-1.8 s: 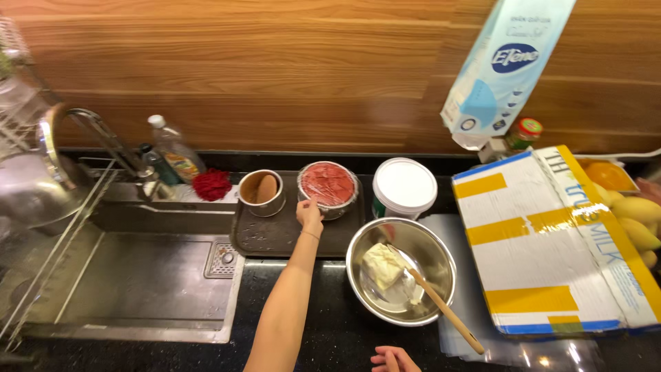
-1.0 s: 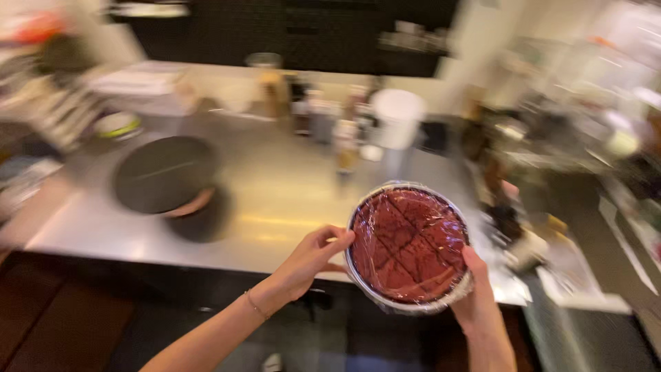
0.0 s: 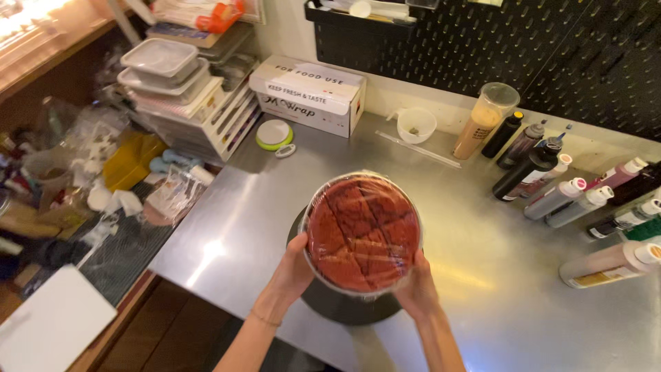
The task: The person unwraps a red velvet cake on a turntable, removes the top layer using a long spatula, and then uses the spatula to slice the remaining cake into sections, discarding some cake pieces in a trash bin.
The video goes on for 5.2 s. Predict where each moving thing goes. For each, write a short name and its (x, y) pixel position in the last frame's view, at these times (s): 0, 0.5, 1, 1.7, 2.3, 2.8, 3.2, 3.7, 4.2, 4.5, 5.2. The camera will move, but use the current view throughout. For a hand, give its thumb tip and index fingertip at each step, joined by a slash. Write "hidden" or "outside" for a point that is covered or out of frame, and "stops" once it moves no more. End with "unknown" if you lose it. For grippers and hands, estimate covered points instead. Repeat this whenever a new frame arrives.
round metal cake pan: (362, 236) (364, 207) (352, 214) (391, 185) outside outside outside outside hidden hidden hidden
clear plastic wrap: (362, 234) hidden hidden hidden hidden hidden hidden hidden hidden hidden (357, 266)
long wooden-handled cake knife: hidden hidden hidden hidden hidden hidden hidden hidden outside outside (440, 224)
left hand: (306, 230)/(335, 216) (342, 271)/(362, 238) (348, 272)/(353, 244) (384, 219)/(384, 196) outside outside outside outside outside unknown
right hand: (426, 249)/(389, 227) (402, 215)/(407, 205) (394, 228)/(407, 218) (532, 218)/(516, 192) outside outside outside outside outside outside (463, 296)/(433, 303)

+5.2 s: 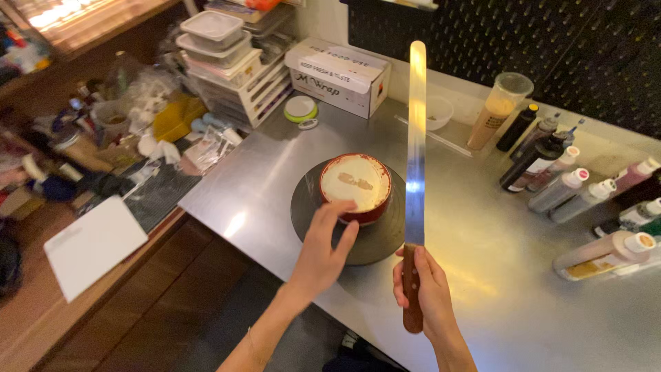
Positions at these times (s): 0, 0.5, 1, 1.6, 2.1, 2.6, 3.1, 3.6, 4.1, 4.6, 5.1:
round metal pan base disc: (355, 182) (355, 182) (355, 182) (355, 182) (355, 182) (355, 182) (355, 182) (358, 184) (571, 242) hidden hidden
long wooden-handled cake knife: (415, 188) (398, 217) (395, 222) (389, 212) (361, 197) (343, 186) (328, 179) (351, 151) outside hidden hidden
left hand: (348, 226)/(347, 208) (353, 162)/(359, 153) (366, 176)/(373, 164) (364, 176)/(370, 162) (359, 175)/(362, 163) (335, 163)/(353, 160) (331, 166)/(346, 163) (342, 172)/(339, 172) (509, 205)/(500, 206) unknown
right hand: (424, 249)/(399, 256) (391, 261)/(372, 262) (377, 260)/(359, 257) (372, 248)/(355, 249) (349, 228)/(335, 235) (336, 219)/(321, 224) (323, 212)/(308, 216) (323, 238)/(317, 235) outside outside unknown

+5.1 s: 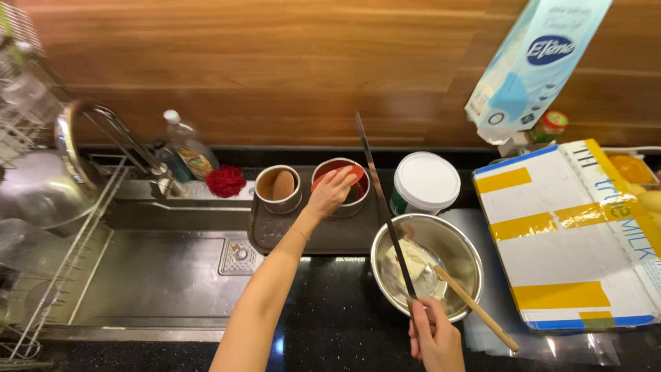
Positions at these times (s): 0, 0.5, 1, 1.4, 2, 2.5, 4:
long wooden-handled cake knife: (393, 232) (320, 229) outside outside outside outside outside
left hand: (345, 188)/(350, 178) (329, 204)/(321, 205) outside unknown
right hand: (415, 305)/(407, 304) (346, 294)/(344, 291) outside outside outside unknown

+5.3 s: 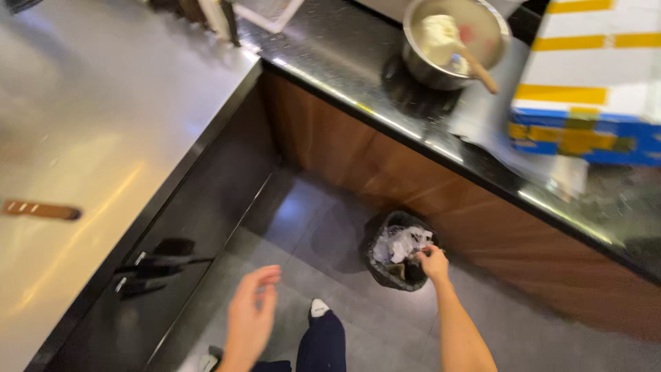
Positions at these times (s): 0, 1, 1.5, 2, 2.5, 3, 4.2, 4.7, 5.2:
long wooden-handled cake knife: (15, 209) (15, 209) (33, 199) outside outside outside outside outside outside
left hand: (271, 286)/(275, 270) outside outside outside outside outside outside outside outside
right hand: (414, 246)/(426, 239) (36, 249)/(37, 228) (97, 213)/(95, 193) outside outside outside outside outside outside

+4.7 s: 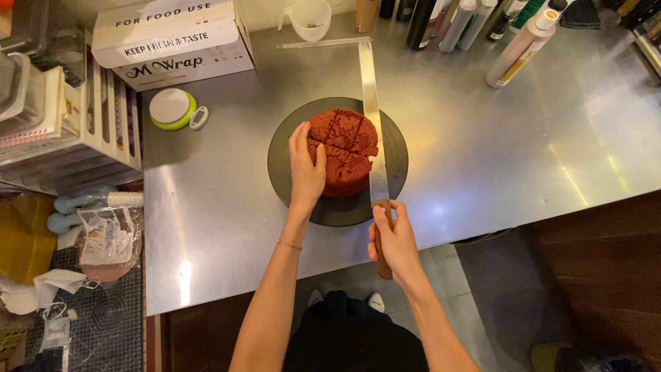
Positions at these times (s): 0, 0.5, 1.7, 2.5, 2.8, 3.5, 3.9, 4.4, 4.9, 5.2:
long wooden-handled cake knife: (376, 160) (369, 168) (351, 157) (349, 179) (341, 162) (335, 172) (331, 171) (326, 162) (323, 152) (324, 150)
left hand: (320, 144)/(307, 121) (321, 145)/(306, 123) (311, 131)/(308, 115) (308, 134)/(303, 119) (307, 134)/(300, 120) (297, 134)/(298, 121) (291, 139)/(297, 120) (289, 143)/(294, 122) (291, 145)/(297, 124) (294, 136)/(294, 119)
right hand: (376, 209)/(376, 208) (367, 214)/(367, 212) (353, 203)/(347, 208) (352, 229)/(348, 231) (344, 212)/(340, 216) (340, 217)/(335, 222) (336, 219)/(332, 223) (329, 206)/(326, 213) (323, 194)/(320, 200) (326, 193)/(321, 199)

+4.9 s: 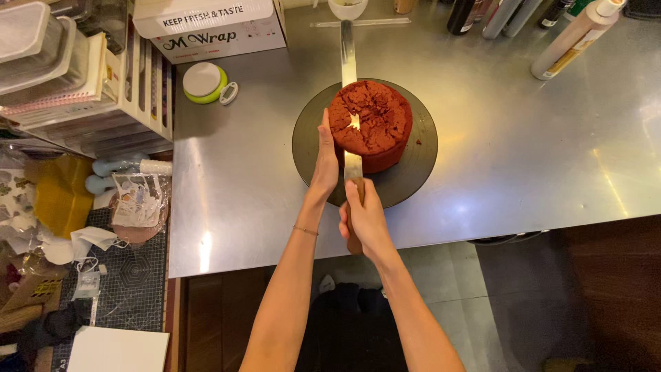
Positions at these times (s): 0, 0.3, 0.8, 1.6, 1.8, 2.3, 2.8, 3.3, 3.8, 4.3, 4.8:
long wooden-handled cake knife: (352, 138) (353, 136) (349, 125) (342, 120) (342, 129) (336, 133) (348, 129) (405, 120) (447, 123) (445, 129) (452, 117)
thin cracked red cake slice: hidden hidden hidden (374, 120) (374, 120) (374, 120) (380, 127) (366, 125) (367, 122) (371, 123) (387, 133)
left hand: (321, 128)/(327, 108) (324, 120)/(325, 103) (334, 121)/(331, 101) (320, 124)/(329, 103) (320, 123)/(329, 103) (319, 127)/(325, 104) (336, 127)/(333, 109) (381, 175)/(343, 95) (383, 174)/(346, 88) (382, 166)/(367, 84) (389, 168)/(400, 94)
right hand: (348, 182)/(345, 188) (351, 180)/(345, 186) (345, 166)/(342, 173) (338, 160)/(335, 168) (338, 171)/(335, 178) (334, 174)/(330, 181) (355, 177)/(337, 182) (436, 186)/(416, 191) (481, 162)/(489, 144) (475, 165)/(481, 147) (415, 151)/(417, 136)

